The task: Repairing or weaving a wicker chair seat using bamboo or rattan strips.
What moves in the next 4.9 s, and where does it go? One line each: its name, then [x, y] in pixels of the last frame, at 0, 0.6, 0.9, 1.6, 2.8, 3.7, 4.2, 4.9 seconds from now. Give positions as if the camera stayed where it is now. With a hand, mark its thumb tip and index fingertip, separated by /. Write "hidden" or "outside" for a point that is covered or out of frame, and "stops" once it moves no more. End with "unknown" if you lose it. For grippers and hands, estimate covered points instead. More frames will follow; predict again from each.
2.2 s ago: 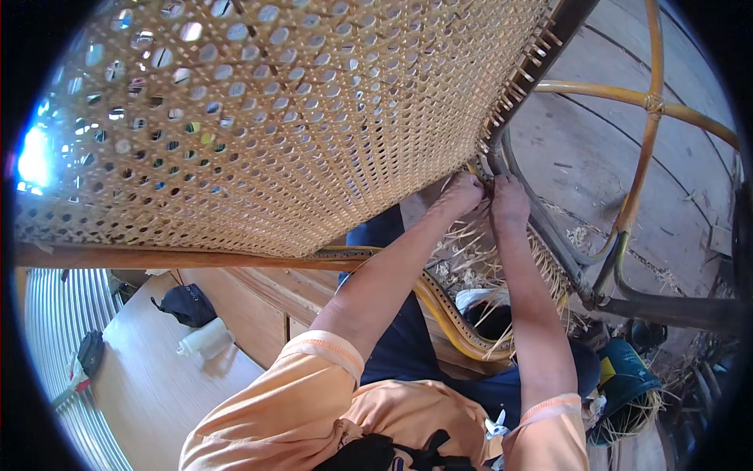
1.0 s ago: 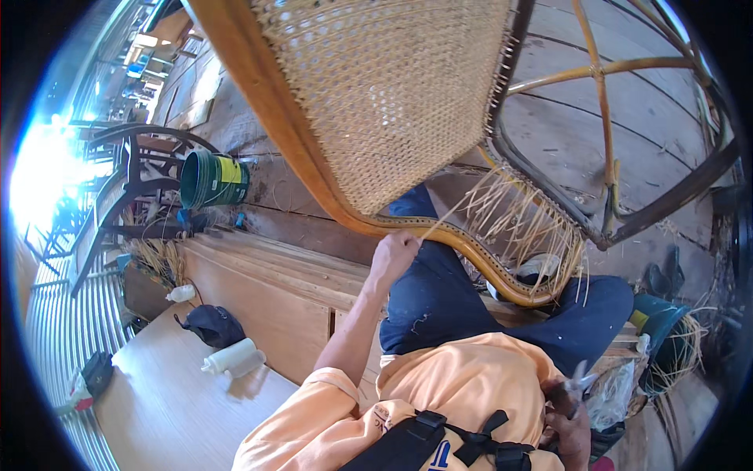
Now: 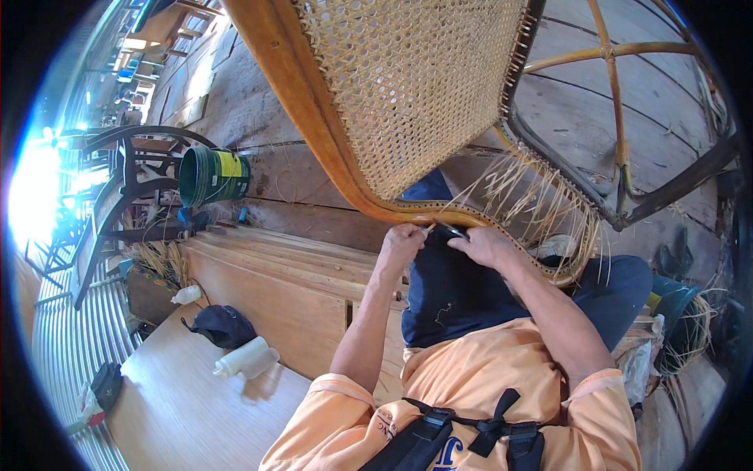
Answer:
metal pruning shears: [454, 233] hidden hidden hidden hidden hidden hidden [554, 405]
long thin rattan strip: [440, 215] [336, 182] [552, 234] [444, 285] [416, 252] [300, 237] [491, 270] [601, 311]
left hand: [424, 232]/[423, 240] [327, 179]/[334, 177] [552, 223]/[554, 226] [502, 319]/[497, 284] [387, 378]/[374, 378] [117, 133]/[116, 132] [310, 166]/[309, 168] [586, 299]/[580, 300]
right hand: [451, 245]/[471, 247] [595, 370]/[602, 367] [600, 378]/[606, 366] [532, 283]/[524, 280] [615, 217]/[607, 211] [679, 269]/[677, 268] [555, 265]/[552, 262] [591, 386]/[594, 384]

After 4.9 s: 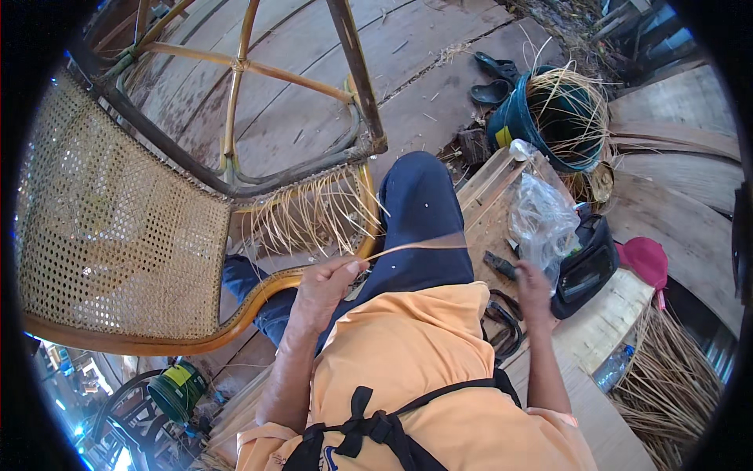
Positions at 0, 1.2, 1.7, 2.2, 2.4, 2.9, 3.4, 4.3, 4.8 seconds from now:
long thin rattan strip: [394, 250] [309, 246] [308, 273] [303, 282] [309, 314] [310, 307] [361, 283] [374, 286] [360, 275]
dark-handled knife: [501, 266] [334, 293] [343, 322] [344, 332] [337, 324] [362, 277] [388, 271] hidden hidden
left hand: [354, 267]/[363, 268] [305, 275]/[308, 271] [304, 314]/[311, 309] [303, 316]/[310, 315] [311, 325]/[317, 323] [302, 358]/[308, 355] [351, 298]/[355, 301] [366, 285]/[365, 289] [346, 279]/[341, 288]
right hand: [520, 270]/[524, 263] [307, 284]/[306, 264] [304, 305]/[310, 295] [303, 315]/[305, 302] [310, 308]/[310, 298] [324, 253]/[329, 250] [380, 281]/[376, 264] [504, 158]/[503, 155] [536, 139]/[537, 139]

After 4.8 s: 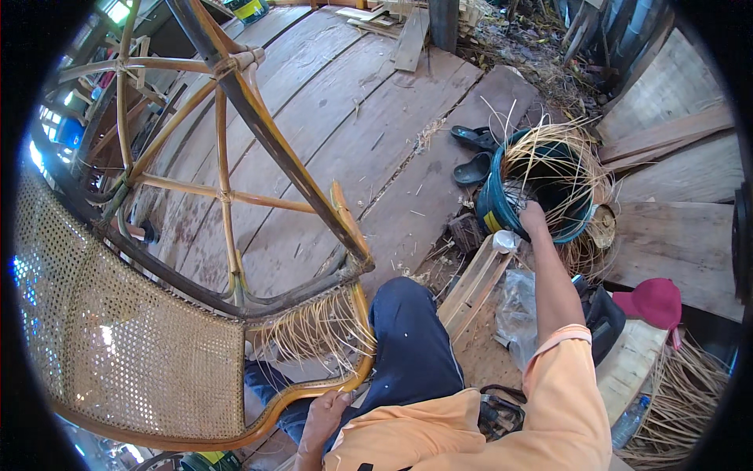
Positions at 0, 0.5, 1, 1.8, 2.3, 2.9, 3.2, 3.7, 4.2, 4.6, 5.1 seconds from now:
long thin rattan strip: [359, 390] [351, 382] [372, 341] [364, 329] [276, 416] [372, 401] [291, 424] [265, 418] [301, 380] [272, 383] [290, 388]
dark-handled knife: hidden hidden hidden hidden hidden hidden hidden hidden [365, 427] [381, 410] [331, 430]
left hand: [346, 396]/[344, 401] [343, 393]/[344, 399] [354, 347]/[369, 345] [231, 430]/[236, 423] outside [337, 428]/[340, 424] [320, 424]/[327, 421] [304, 429]/[307, 429] [304, 420]/[308, 414] [284, 411]/[292, 410] [285, 412]/[291, 408]
right hand: [521, 209]/[522, 207] [528, 184]/[524, 181] [399, 326]/[395, 321] [430, 262]/[430, 262] [375, 301]/[373, 297] [423, 363]/[415, 355] [506, 377]/[508, 368] [501, 403]/[507, 384] [342, 409]/[336, 403] [359, 385]/[358, 385] [290, 412]/[287, 398]

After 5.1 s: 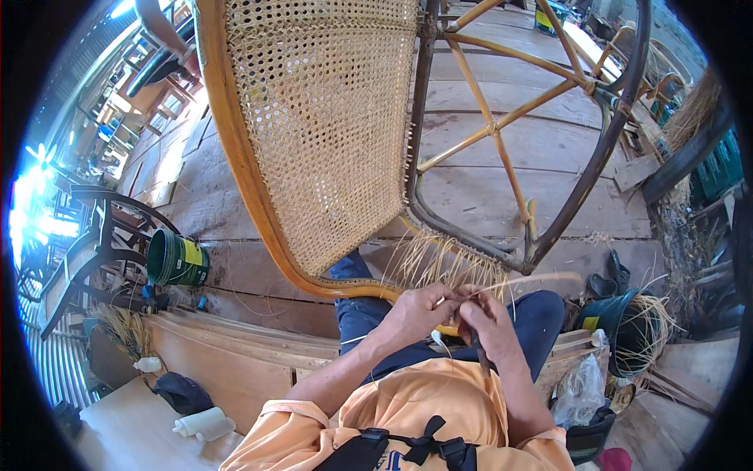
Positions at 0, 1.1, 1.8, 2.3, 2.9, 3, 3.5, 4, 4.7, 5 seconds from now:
long thin rattan strip: [485, 288] [441, 325] [411, 327] [449, 313] [385, 330] [410, 326] [474, 338] [382, 345] [455, 327] [459, 326]
dark-handled knife: [478, 345] [492, 337] [477, 347] [468, 364] [571, 318] [572, 343] [509, 366] hidden hidden hidden
left hand: [452, 300]/[448, 303] [388, 352]/[390, 352] [403, 325]/[407, 304] [432, 325]/[432, 318] [360, 348]/[359, 346] [392, 342]/[391, 337] [453, 347]/[456, 350] [323, 325]/[327, 322] [447, 329]/[450, 333] [452, 335]/[453, 346]
right hand: [467, 304]/[460, 293] [483, 308]/[478, 309] [469, 310]/[468, 307] [442, 330]/[441, 323] [577, 291]/[572, 293] [577, 317]/[573, 319] [520, 334]/[492, 336] [590, 327]/[587, 322] [474, 332]/[475, 323] [480, 309]/[477, 305]

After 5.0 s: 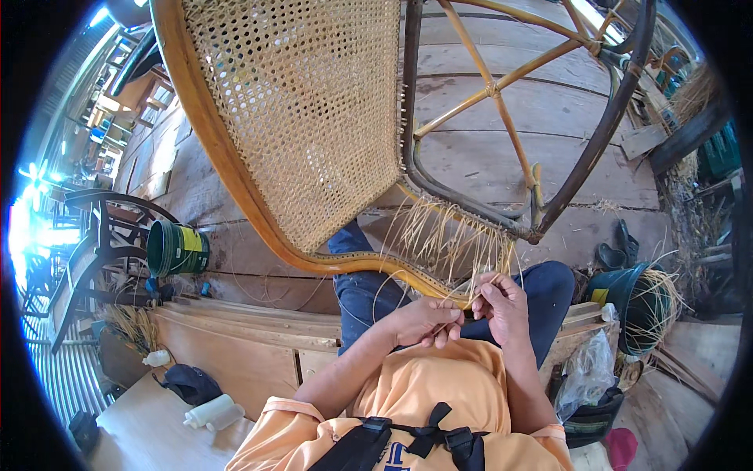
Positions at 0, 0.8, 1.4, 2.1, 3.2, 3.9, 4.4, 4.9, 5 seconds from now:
long thin rattan strip: [465, 301] [451, 267] [490, 290] [478, 302] [436, 317] [407, 330] [404, 288] [374, 299] [384, 298]
dark-handled knife: hidden [552, 381] [525, 365] [465, 326] [462, 321] [567, 333] hidden hidden hidden
left hand: [457, 312]/[459, 323] [429, 286]/[427, 288] [467, 307]/[466, 304] [453, 316]/[452, 313] [424, 326]/[421, 327] [376, 343]/[375, 341] [389, 307]/[390, 307] [368, 314]/[371, 314] [373, 314]/[375, 313]
right hand: [488, 284]/[484, 279] [545, 385]/[557, 380] [552, 388]/[567, 376] [460, 322]/[462, 311] [451, 319]/[450, 310] [576, 307]/[573, 299] [554, 356]/[553, 348] [480, 390]/[472, 373] [459, 302]/[454, 295]

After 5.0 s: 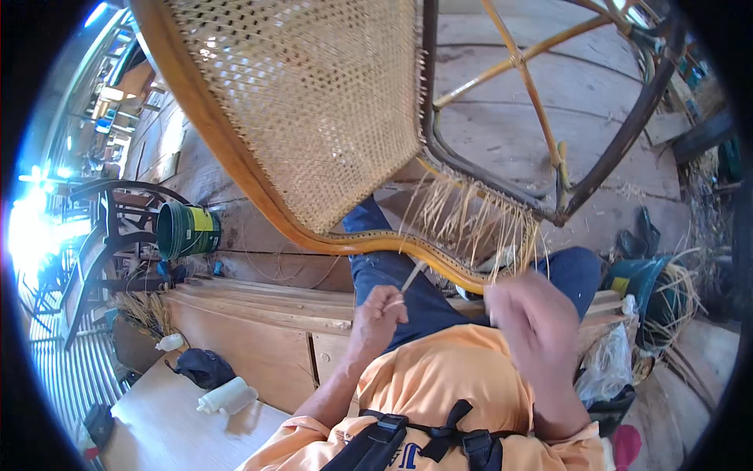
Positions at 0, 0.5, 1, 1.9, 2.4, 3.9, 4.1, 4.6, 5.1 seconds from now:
long thin rattan strip: [408, 283] [462, 285] [491, 252] [464, 279] [464, 288] [514, 295] [526, 289] [564, 288] [578, 284]
left hand: [395, 300]/[397, 298] [433, 304]/[431, 302] [484, 241]/[476, 254] [530, 252]/[529, 261] [535, 250]/[539, 251] [543, 303]/[542, 301] [553, 298]/[551, 297] [591, 292]/[587, 294] [606, 292]/[601, 295]
right hand: [497, 304]/[493, 297] [502, 242]/[495, 239] [513, 245]/[506, 240] [551, 239]/[552, 231] [558, 240]/[560, 228] [576, 302]/[573, 298] [633, 328]/[638, 326] [638, 338]/[642, 334] [633, 322]/[633, 320]

